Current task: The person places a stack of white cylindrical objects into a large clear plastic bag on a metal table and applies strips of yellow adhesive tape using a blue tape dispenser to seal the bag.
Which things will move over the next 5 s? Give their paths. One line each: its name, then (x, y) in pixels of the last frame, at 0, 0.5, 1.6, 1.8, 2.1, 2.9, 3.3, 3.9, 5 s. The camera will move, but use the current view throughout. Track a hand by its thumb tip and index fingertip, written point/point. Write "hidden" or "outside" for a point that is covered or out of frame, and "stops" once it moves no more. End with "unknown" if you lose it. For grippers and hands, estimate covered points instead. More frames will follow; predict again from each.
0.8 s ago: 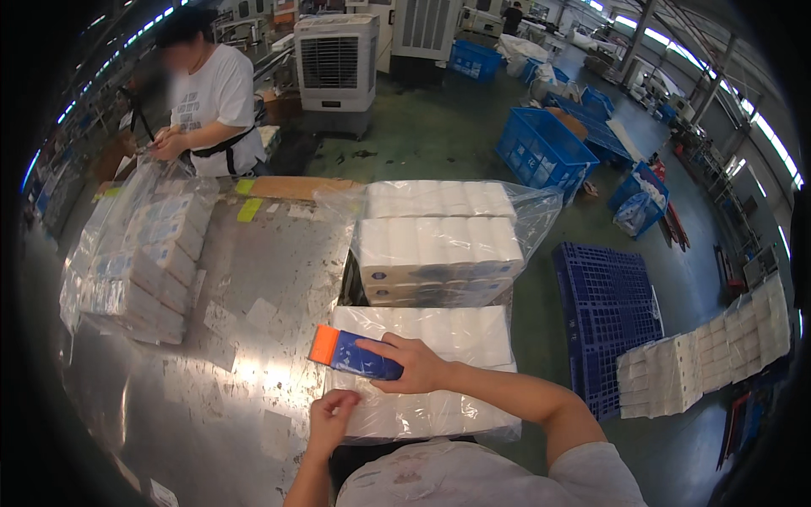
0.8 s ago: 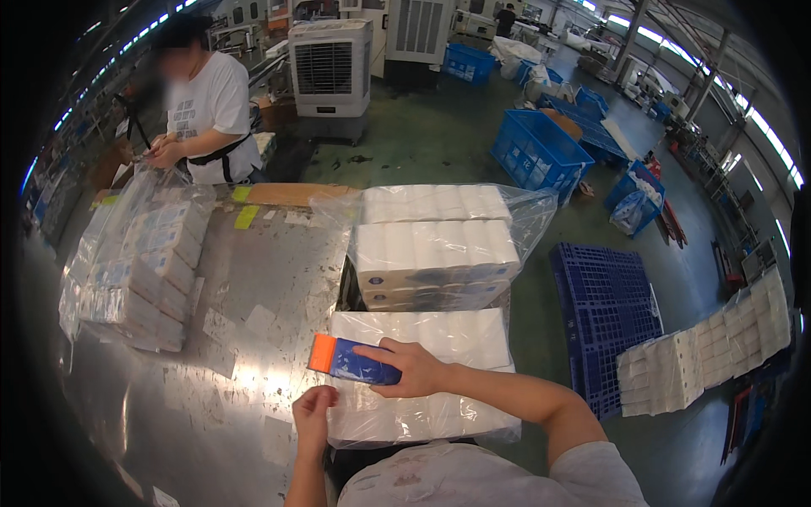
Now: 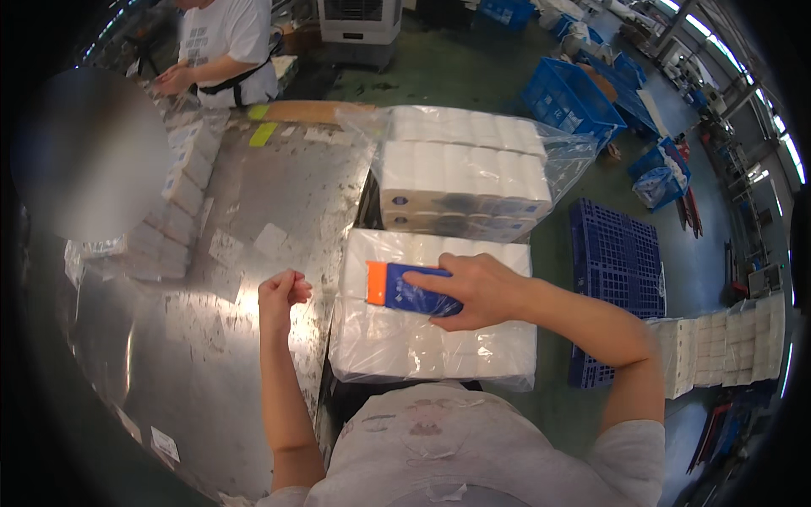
blue and orange tape dispenser with yellow tape: (413, 289) (423, 285) (565, 306) (573, 306) (608, 290) (543, 321) (569, 340) (573, 358) (312, 311)
left hand: (296, 270)/(307, 278) (336, 292)/(327, 283) (528, 315)/(528, 297) (539, 316)/(529, 302) (535, 317)/(523, 308) (510, 282)/(515, 288) (292, 283)/(301, 285) (326, 325)/(326, 316) (344, 340)/(325, 328)
right hand: (437, 320)/(407, 279) (443, 310)/(419, 278) (567, 312)/(559, 286) (564, 300)/(561, 285) (581, 295)/(586, 284) (558, 355)/(561, 303) (590, 367)/(579, 333) (569, 361)/(567, 342) (500, 319)/(513, 272)

